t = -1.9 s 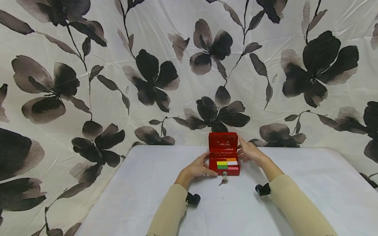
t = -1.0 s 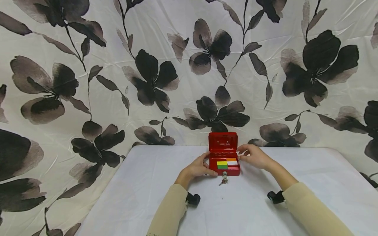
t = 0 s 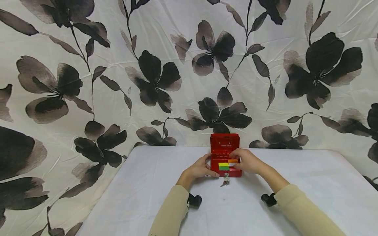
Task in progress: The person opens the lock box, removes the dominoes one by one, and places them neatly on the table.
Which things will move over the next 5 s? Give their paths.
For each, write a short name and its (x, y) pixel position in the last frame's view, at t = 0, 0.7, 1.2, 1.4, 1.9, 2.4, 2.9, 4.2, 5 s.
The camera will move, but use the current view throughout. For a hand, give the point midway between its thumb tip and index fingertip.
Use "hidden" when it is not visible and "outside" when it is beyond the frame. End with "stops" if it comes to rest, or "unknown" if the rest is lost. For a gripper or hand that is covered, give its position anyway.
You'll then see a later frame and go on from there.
right hand: (225, 161) (220, 163) (219, 163) stops

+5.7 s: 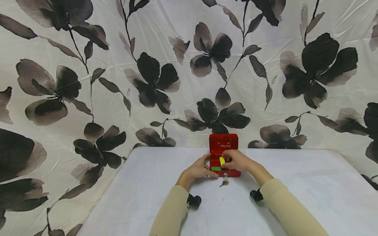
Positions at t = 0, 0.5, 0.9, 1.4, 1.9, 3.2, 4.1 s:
yellow domino: (222, 161) (225, 159) (228, 158) (233, 159) (239, 159) (244, 161) (244, 161)
right hand: (215, 162) (219, 159) (221, 159) (225, 160) (232, 160) (237, 162) (237, 162)

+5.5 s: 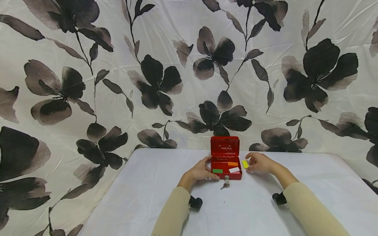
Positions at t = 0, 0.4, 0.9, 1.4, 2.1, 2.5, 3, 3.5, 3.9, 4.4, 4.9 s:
pink domino: (236, 173) (236, 173) (236, 173) (236, 173) (236, 173) (231, 169) (228, 169) (229, 170) (228, 170) (225, 169) (223, 167)
right hand: (240, 164) (240, 164) (234, 163) (228, 167) (228, 170) (226, 169) (225, 168) (223, 167) (221, 167) (220, 166) (217, 167)

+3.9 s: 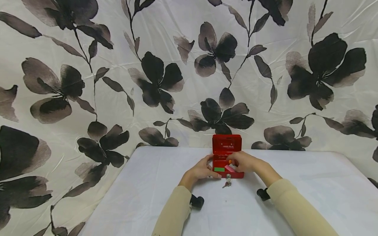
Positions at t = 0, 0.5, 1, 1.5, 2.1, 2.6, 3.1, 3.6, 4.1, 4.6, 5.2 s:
pink domino: (230, 168) (227, 167) (225, 166) (223, 165) (224, 165) (225, 164) (225, 164) (225, 163) (227, 161) (230, 160) (238, 159)
right hand: (223, 166) (221, 165) (219, 165) (218, 166) (218, 166) (219, 166) (219, 166) (219, 163) (220, 161) (222, 160) (231, 160)

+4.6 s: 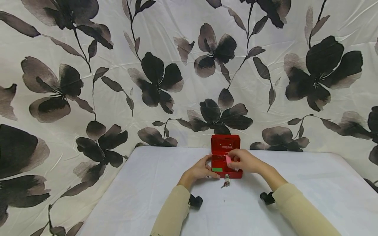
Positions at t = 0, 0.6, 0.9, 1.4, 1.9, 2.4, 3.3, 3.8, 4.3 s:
pink domino: (229, 160) (237, 159) (241, 159) (247, 159) (252, 160) (252, 161) stops
right hand: (221, 160) (229, 160) (233, 160) (239, 159) (244, 160) (245, 162) stops

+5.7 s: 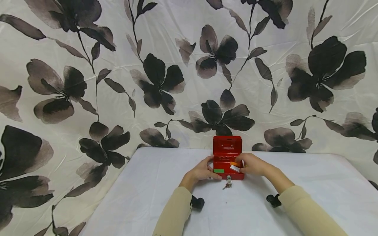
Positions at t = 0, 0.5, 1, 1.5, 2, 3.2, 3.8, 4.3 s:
white domino: (236, 168) (235, 168) (233, 169) (231, 168) (228, 168) stops
right hand: (230, 166) (230, 168) (228, 168) (225, 168) (223, 167) stops

